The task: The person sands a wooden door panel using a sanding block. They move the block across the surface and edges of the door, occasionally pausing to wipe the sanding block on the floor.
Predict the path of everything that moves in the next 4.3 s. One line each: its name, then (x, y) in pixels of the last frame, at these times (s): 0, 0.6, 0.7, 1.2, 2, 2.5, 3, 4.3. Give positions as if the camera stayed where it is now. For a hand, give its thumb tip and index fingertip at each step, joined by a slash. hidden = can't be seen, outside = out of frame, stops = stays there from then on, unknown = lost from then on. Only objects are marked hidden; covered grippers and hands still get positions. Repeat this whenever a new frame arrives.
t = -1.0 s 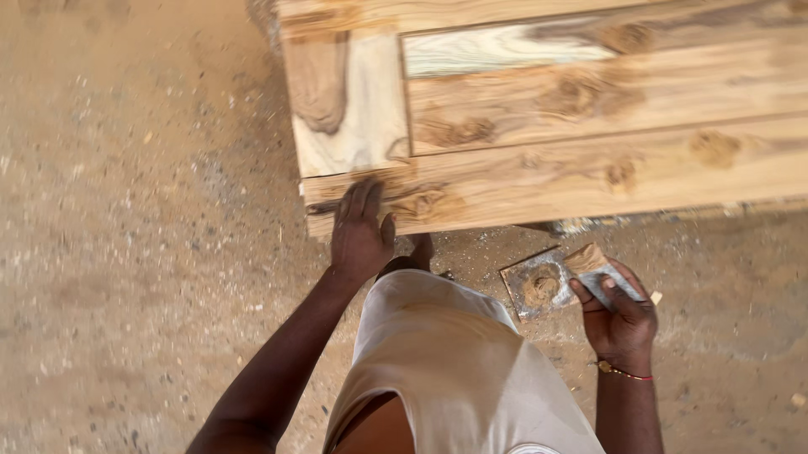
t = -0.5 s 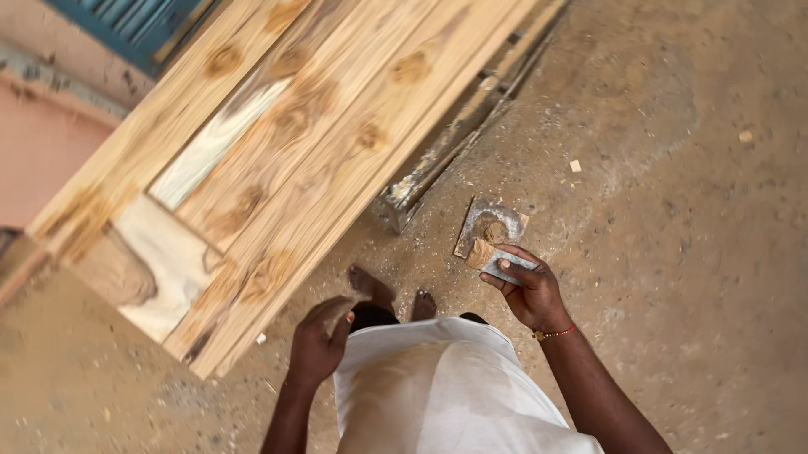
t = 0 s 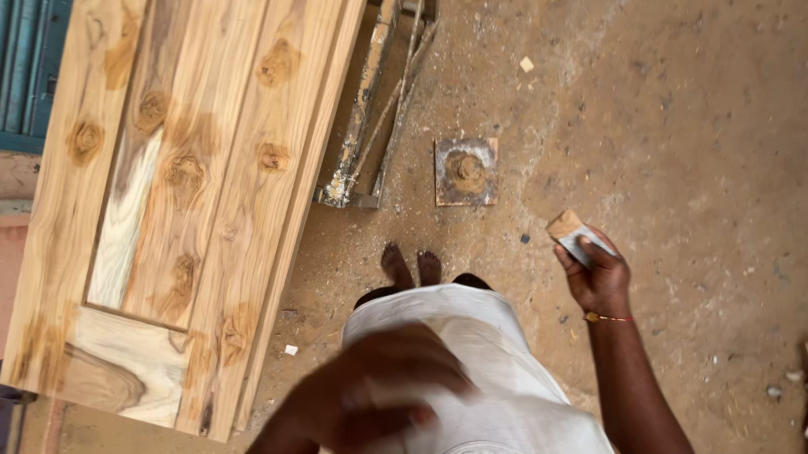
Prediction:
square board with brown putty: (466, 172) (466, 172) (466, 172) (466, 172) (576, 161) (500, 86) (363, 80) (325, 99)
metal putty scraper: (577, 237) (665, 175) (659, 161) (609, 137) (626, 111) (550, 9) outside (381, 14)
left hand: (404, 372)/(426, 352) (630, 147)/(637, 139) (595, 126)/(598, 119) (517, 162)/(506, 159) (532, 125)/(523, 125) (436, 43)/(438, 55) (302, 89)/(305, 93) (297, 160)/(296, 159)
right hand: (587, 240)/(580, 226) (679, 172)/(669, 167) (675, 157)/(666, 153) (615, 135)/(606, 130) (628, 97)/(619, 99) (561, 3)/(551, 8) outside (381, 8)/(380, 1)

